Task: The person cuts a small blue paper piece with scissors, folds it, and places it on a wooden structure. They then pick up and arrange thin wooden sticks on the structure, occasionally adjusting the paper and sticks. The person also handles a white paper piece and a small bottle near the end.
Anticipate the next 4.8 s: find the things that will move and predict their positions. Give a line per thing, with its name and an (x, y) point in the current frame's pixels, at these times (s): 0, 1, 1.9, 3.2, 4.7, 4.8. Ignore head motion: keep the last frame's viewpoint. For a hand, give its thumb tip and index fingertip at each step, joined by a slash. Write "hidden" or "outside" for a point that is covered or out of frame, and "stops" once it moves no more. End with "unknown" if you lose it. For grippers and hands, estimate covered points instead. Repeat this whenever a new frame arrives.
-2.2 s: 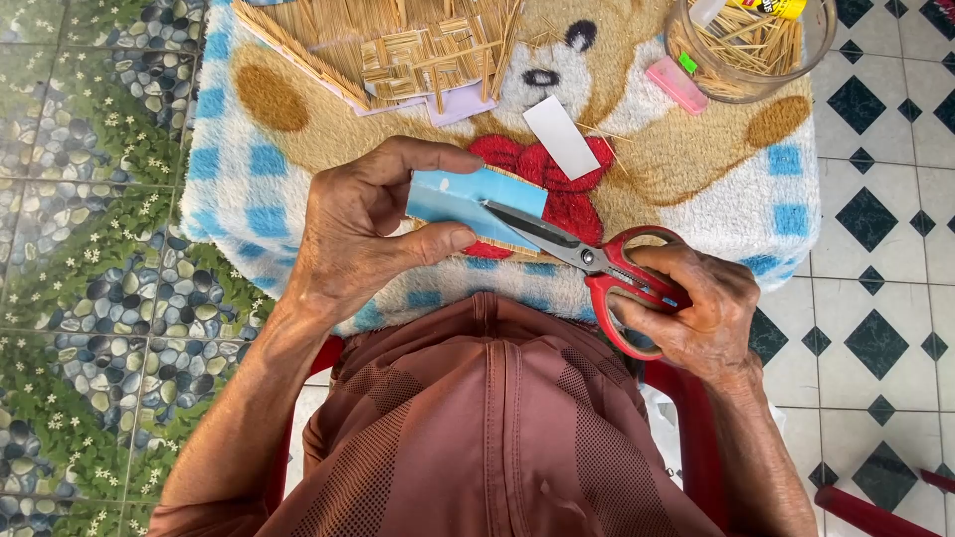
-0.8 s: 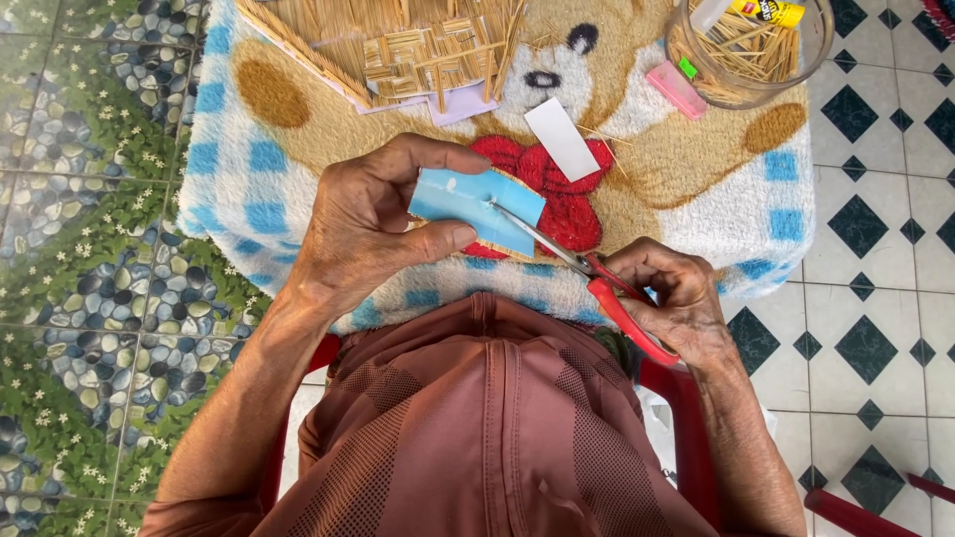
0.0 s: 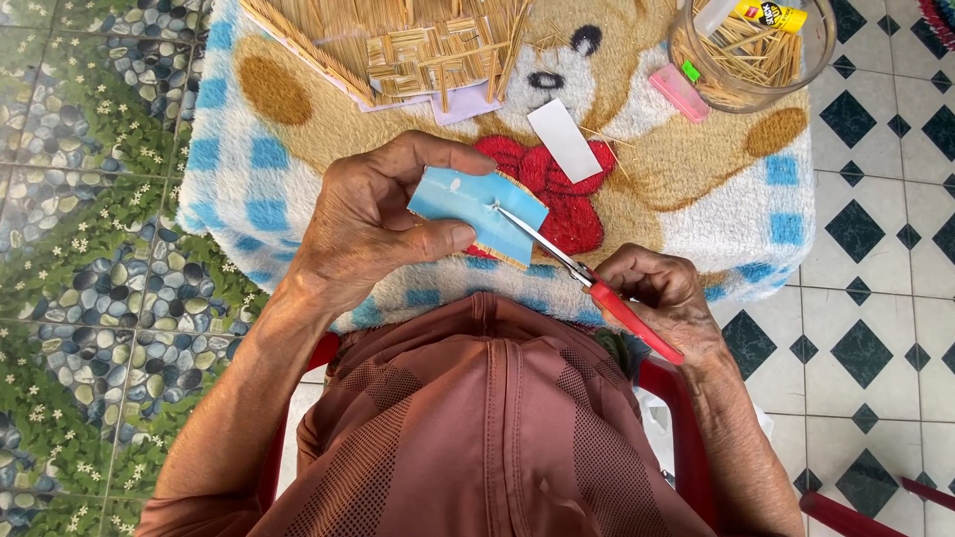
red-handled scissors: (591, 283) (584, 265) (657, 185) (678, 154) stops
blue paper piece backed with toothpicks: (479, 210) (475, 209) (476, 183) (520, 208) (525, 214) (529, 217)
left hand: (471, 239)/(482, 170) (479, 223)/(481, 172) (468, 207)/(462, 128) (500, 234)/(490, 175) (514, 239)/(508, 185) (516, 242)/(512, 189)
right hand: (593, 299)/(596, 292) (598, 292)/(620, 266) (661, 213)/(684, 193) (566, 242)/(591, 173) (539, 272)/(577, 154) (529, 272)/(564, 168)

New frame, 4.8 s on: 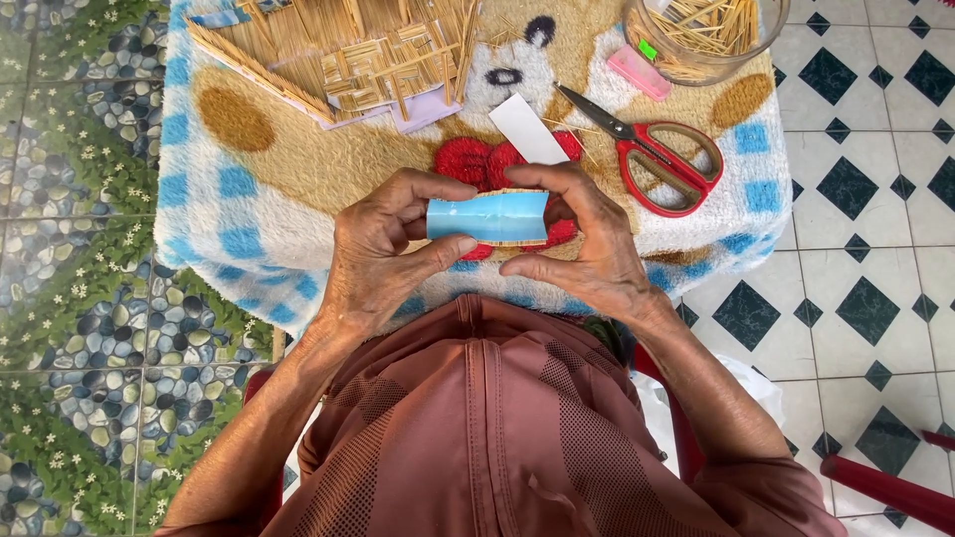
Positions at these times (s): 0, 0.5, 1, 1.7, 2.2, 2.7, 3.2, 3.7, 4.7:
blue paper piece backed with toothpicks: (488, 216) (496, 229) (499, 235) (500, 238) (500, 237) (512, 243) (510, 229) (493, 233) (449, 200)
left hand: (477, 243)/(467, 190) (487, 249)/(476, 209) (482, 245)/(474, 221) (483, 241)/(479, 227) (483, 240)/(479, 224) (497, 255)/(513, 245) (496, 265)/(481, 197) (480, 236)/(472, 203) (438, 205)/(412, 160)
right hand: (496, 271)/(517, 163) (504, 254)/(514, 191) (511, 254)/(520, 203) (513, 249)/(515, 217) (513, 246)/(517, 217) (546, 228)/(524, 224) (540, 227)/(534, 195) (513, 247)/(512, 205) (456, 222)/(448, 164)

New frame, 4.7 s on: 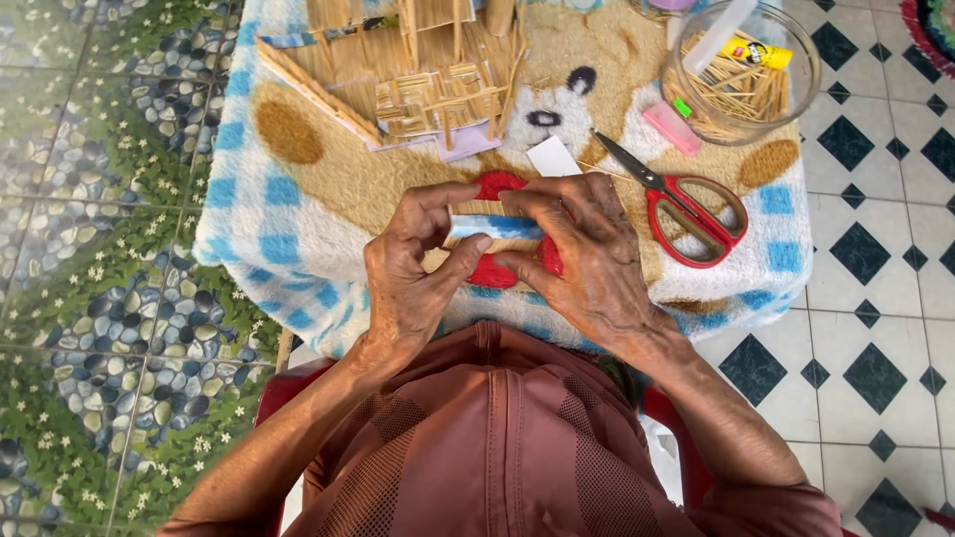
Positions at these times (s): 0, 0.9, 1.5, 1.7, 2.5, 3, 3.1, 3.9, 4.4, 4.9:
blue paper piece backed with toothpicks: (497, 230) (471, 303) (472, 294) (476, 277) (469, 97) (467, 96) (468, 95) (463, 104) stops
left hand: (485, 234)/(467, 190) (482, 279)/(488, 189) (480, 268)/(484, 194) (465, 233)/(480, 201) (247, 149)/(242, 132) (250, 152)/(240, 131) (249, 153)/(240, 130) (250, 154)/(244, 132) stops
right hand: (499, 251)/(501, 197) (504, 282)/(476, 251) (496, 293)/(492, 255) (496, 286)/(493, 241) (484, 114)/(470, 75) (482, 115)/(468, 76) (482, 116)/(471, 75) (478, 125)/(468, 85) (481, 127)/(470, 82) (477, 120)/(471, 80)

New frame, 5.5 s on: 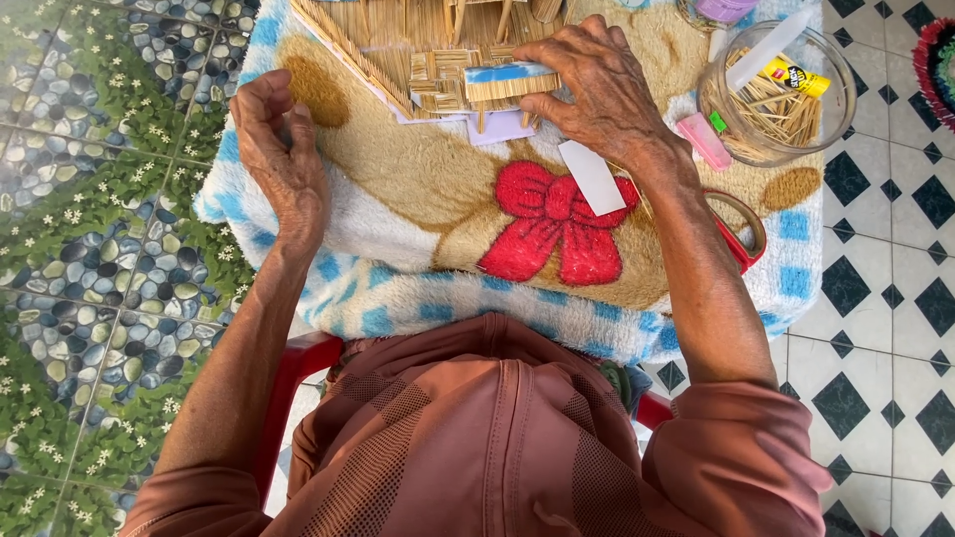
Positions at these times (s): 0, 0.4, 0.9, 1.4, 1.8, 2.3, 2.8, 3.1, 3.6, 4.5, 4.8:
blue paper piece backed with toothpicks: (509, 79) (509, 80) (509, 82) (509, 81) (512, 70) (544, 50) (541, 164) (543, 63) (511, 71) stops
left hand: (291, 106)/(286, 80) (293, 106)/(289, 80) (292, 109)/(290, 82) (292, 108)/(289, 80) (293, 108)/(288, 81) (295, 107)/(292, 83) (293, 110)/(297, 86) stops
right hand: (521, 111)/(516, 56) (519, 110)/(518, 61) (515, 113)/(513, 57) (520, 110)/(516, 62) (519, 103)/(520, 57) (547, 85)/(553, 36) (547, 181)/(551, 144) (542, 92)/(554, 40) (521, 100)/(517, 54) (519, 108)/(511, 58) (518, 109)/(513, 58)

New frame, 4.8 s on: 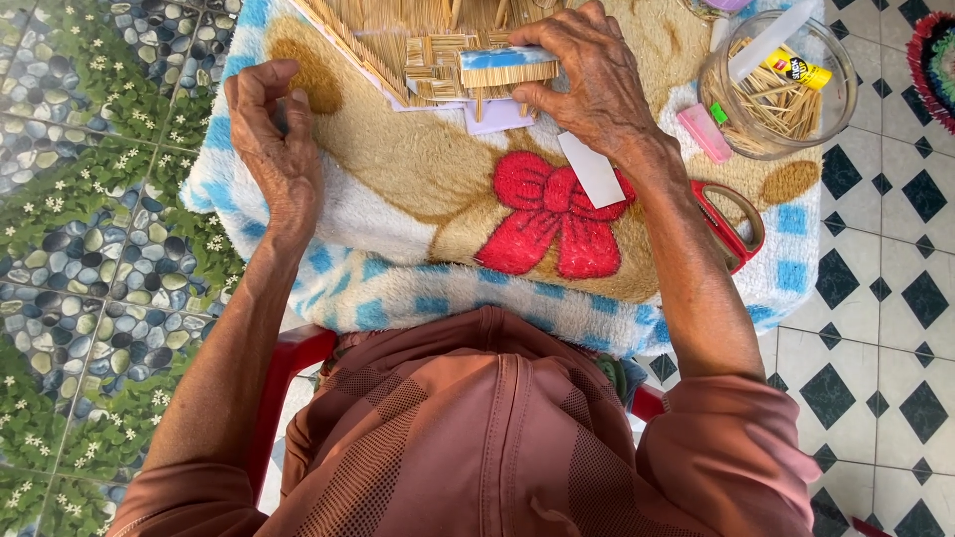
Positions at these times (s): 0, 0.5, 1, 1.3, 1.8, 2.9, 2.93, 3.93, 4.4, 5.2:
blue paper piece backed with toothpicks: (509, 66) (508, 66) (517, 48) (561, 135) (583, 194) (571, 191) stops
left hand: (285, 102)/(295, 75) (286, 100)/(295, 75) (290, 98)/(300, 75) (314, 95)/(311, 76) (414, 100)/(413, 85) (508, 96)/(475, 37) (509, 93)/(476, 38) (494, 80)/(473, 73) (494, 89)/(478, 91) (495, 98)/(475, 97)
right hand: (519, 99)/(514, 45) (519, 94)/(514, 49) (520, 79)/(524, 29) (568, 154)/(579, 107) (593, 199)/(598, 173) (547, 99)/(553, 37) (546, 99)/(552, 42) (529, 88)/(538, 80) (525, 95)/(541, 87) (524, 99)/(545, 97)

